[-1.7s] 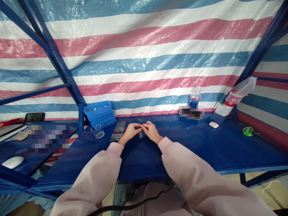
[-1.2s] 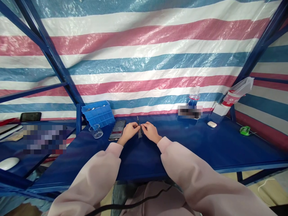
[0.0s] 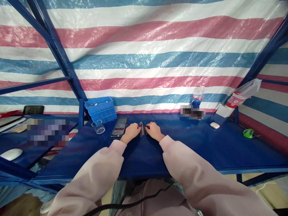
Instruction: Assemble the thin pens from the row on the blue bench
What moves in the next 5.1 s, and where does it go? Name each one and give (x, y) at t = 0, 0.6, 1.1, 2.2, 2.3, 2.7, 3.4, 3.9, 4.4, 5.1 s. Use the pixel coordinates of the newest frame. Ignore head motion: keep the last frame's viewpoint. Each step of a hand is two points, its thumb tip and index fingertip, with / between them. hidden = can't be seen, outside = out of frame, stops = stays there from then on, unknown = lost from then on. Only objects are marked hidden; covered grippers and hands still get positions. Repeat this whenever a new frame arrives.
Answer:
left hand: (140, 127)/(138, 131) (126, 124)/(127, 125) (126, 124)/(127, 123) (126, 125)/(127, 124) (127, 126)/(128, 125) (127, 126)/(127, 125) (125, 127)/(126, 127) (129, 129)/(127, 127) (132, 125)/(131, 125) (137, 123)/(136, 124)

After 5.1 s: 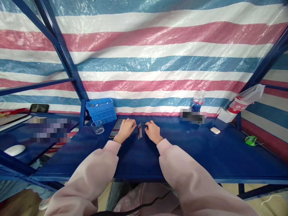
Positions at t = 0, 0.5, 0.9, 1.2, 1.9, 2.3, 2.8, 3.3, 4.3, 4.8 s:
left hand: (136, 125)/(135, 126) (136, 124)/(136, 126) (137, 125)/(137, 127) (137, 125)/(137, 126) (137, 125)/(137, 127) (138, 126)/(138, 127) (138, 125)/(137, 127) (138, 126)/(138, 127) (140, 127)/(140, 127) (142, 127)/(142, 123)

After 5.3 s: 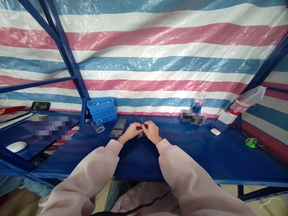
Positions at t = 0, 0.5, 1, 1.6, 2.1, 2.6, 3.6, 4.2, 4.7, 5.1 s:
thin pen: (143, 124) (141, 124) (135, 129) hidden hidden hidden hidden hidden hidden hidden
left hand: (143, 129)/(143, 131) (142, 127)/(141, 131) (137, 128)/(134, 131) (141, 133)/(136, 132) (142, 141)/(139, 131) (142, 139)/(138, 131) stops
right hand: (144, 125)/(144, 127) (143, 124)/(143, 128) (144, 128)/(143, 128) (143, 131)/(143, 130) (142, 130)/(142, 131) (142, 131)/(141, 131) (142, 132)/(142, 131) stops

